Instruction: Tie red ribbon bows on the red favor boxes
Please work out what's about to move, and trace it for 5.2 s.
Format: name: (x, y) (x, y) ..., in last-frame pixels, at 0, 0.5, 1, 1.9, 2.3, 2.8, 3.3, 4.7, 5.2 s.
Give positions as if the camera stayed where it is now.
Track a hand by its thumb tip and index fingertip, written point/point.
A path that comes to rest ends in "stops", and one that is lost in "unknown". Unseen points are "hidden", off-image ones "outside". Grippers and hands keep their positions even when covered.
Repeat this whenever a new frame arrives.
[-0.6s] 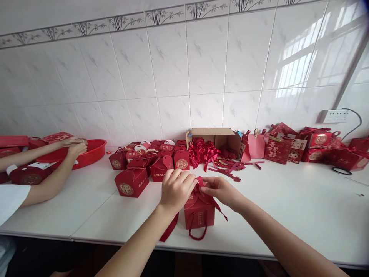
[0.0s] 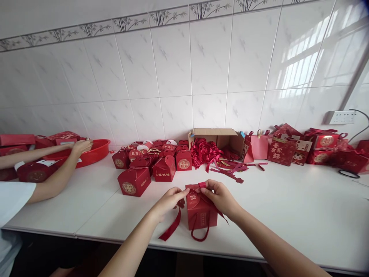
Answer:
red favor box with rope handle and white label: (201, 209) (201, 209) (201, 210) (202, 212) (203, 212) (197, 217) (200, 224) stops
red satin ribbon: (196, 189) (192, 185) (202, 183) (197, 187) (198, 188) (200, 193) (202, 203) (194, 204) (197, 205)
left hand: (190, 189)/(185, 196) (192, 177)/(188, 186) (201, 177)/(197, 173) (195, 188)/(197, 188) (196, 187)/(196, 188) (197, 195)/(199, 192) (197, 200)/(202, 200) (195, 191)/(199, 197) (202, 195)/(201, 196)
right hand: (200, 187)/(200, 193) (201, 190)/(198, 196) (197, 183)/(201, 198) (200, 190)/(197, 191) (199, 187)/(202, 197) (201, 185)/(200, 198) (208, 206)/(206, 191) (213, 202)/(194, 205) (212, 201)/(200, 208)

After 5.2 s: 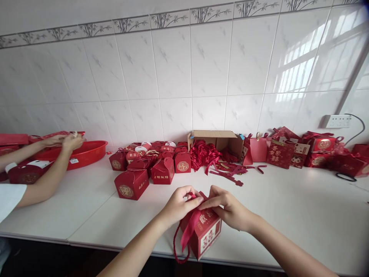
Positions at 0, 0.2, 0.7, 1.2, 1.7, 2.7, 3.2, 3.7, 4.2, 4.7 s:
red favor box with rope handle and white label: (202, 229) (202, 229) (203, 229) (202, 229) (201, 229) (202, 234) (202, 235) (204, 237) (205, 234) (204, 230)
red satin ribbon: (197, 209) (206, 203) (206, 205) (206, 204) (205, 203) (205, 205) stops
left hand: (203, 199)/(202, 200) (203, 201)/(198, 204) (205, 206)/(200, 203) (206, 201)/(194, 206) (203, 205)/(189, 208) (205, 210)/(192, 207) (204, 212)/(196, 205) (203, 208)/(196, 208) (206, 209)/(197, 207) (177, 193)/(182, 195)
right hand: (213, 205)/(200, 213) (212, 203)/(210, 196) (210, 197)/(214, 192) (209, 195)/(214, 193) (210, 193)/(218, 191) (203, 189)/(209, 197) (207, 190)/(213, 199) (209, 191)/(215, 201) (210, 189)/(216, 198) (241, 192)/(222, 190)

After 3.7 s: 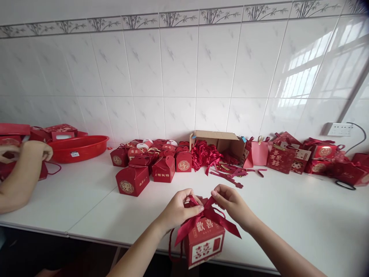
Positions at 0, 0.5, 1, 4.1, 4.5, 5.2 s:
red favor box with rope handle and white label: (204, 235) (205, 233) (244, 157) stops
red favor box with rounded flaps and gold lettering: (133, 180) (133, 180) (133, 180) (139, 179) (149, 190) (176, 191)
red satin ribbon: hidden hidden hidden (210, 169) (208, 164) (205, 157)
left hand: (204, 207)/(198, 206) (208, 208)/(199, 206) (179, 191)/(183, 193) (141, 178)/(125, 172) (146, 196)/(139, 178) (177, 191)/(175, 178)
right hand: (211, 190)/(217, 201) (213, 188)/(218, 198) (243, 193)/(223, 191) (209, 172)/(206, 174) (208, 150)/(208, 152) (205, 156)/(202, 155)

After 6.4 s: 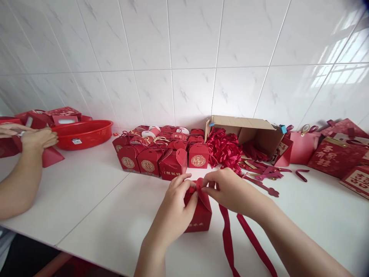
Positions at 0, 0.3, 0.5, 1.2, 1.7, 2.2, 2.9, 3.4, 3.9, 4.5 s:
red favor box with rounded flaps and gold lettering: (196, 208) (195, 209) (193, 208) (201, 208) (206, 208) stops
red satin ribbon: (222, 209) (219, 210) (216, 204) (215, 246) (220, 245) (187, 194) (201, 188) (204, 187) (204, 187) (205, 184)
left hand: (195, 191)/(199, 193) (193, 184)/(196, 187) (186, 190)/(187, 183) (179, 184)/(184, 174) (186, 186)/(191, 183) (77, 185)/(79, 180) (179, 190)/(170, 199) (193, 187)/(190, 184) (189, 188)/(187, 190) (194, 182)/(186, 199)
right hand: (206, 187)/(206, 196) (202, 180)/(193, 175) (219, 164)/(214, 173) (200, 183)/(201, 193) (197, 186)/(195, 196) (235, 181)/(225, 178) (242, 190)/(239, 192) (231, 197)/(219, 186) (221, 187)/(218, 187) (219, 183)/(233, 183)

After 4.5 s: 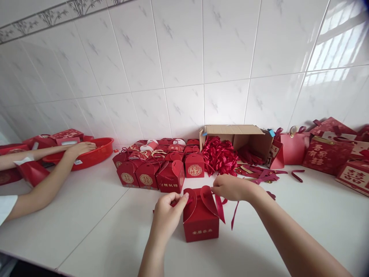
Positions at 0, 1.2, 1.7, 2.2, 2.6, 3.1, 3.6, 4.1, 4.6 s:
red favor box with rounded flaps and gold lettering: (201, 216) (197, 220) (197, 220) (197, 220) (197, 220) (197, 217) (193, 218) (204, 206) (223, 206)
red satin ribbon: (199, 194) (198, 195) (206, 200) (196, 199) (192, 198) (185, 180) (196, 174) (201, 183) (212, 187)
left hand: (189, 193)/(182, 210) (188, 194)/(180, 211) (173, 199)/(165, 209) (174, 218)/(179, 202) (161, 190)/(160, 184) (179, 163)/(173, 172) (181, 161)/(175, 167) (178, 152)/(183, 154) (193, 160)/(175, 172)
right hand: (213, 191)/(225, 191) (205, 185)/(222, 202) (216, 191)/(225, 200) (227, 219)/(211, 197) (208, 168)/(208, 154) (220, 165)/(213, 159) (213, 204)/(209, 200) (232, 147)/(248, 162) (241, 137)/(243, 146)

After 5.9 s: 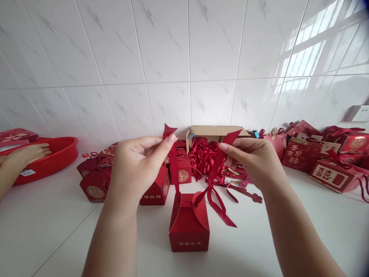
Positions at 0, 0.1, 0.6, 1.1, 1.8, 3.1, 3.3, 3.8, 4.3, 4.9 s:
red favor box with rounded flaps and gold lettering: (190, 224) (190, 224) (200, 221) (201, 223) (208, 236) (213, 242) (213, 242) (213, 242) (216, 263) (212, 244)
red satin ribbon: (192, 199) (191, 199) (200, 197) (201, 199) (206, 209) (206, 182) (204, 168) (197, 163) (209, 199) (216, 222)
right hand: (220, 145)/(225, 157) (220, 146)/(221, 152) (233, 136)/(230, 140) (237, 134)/(235, 138) (250, 128)/(247, 128) (213, 158)/(204, 158) (214, 160)/(205, 165) (215, 164)/(198, 162) (266, 190)/(268, 198) (240, 208)/(238, 209)

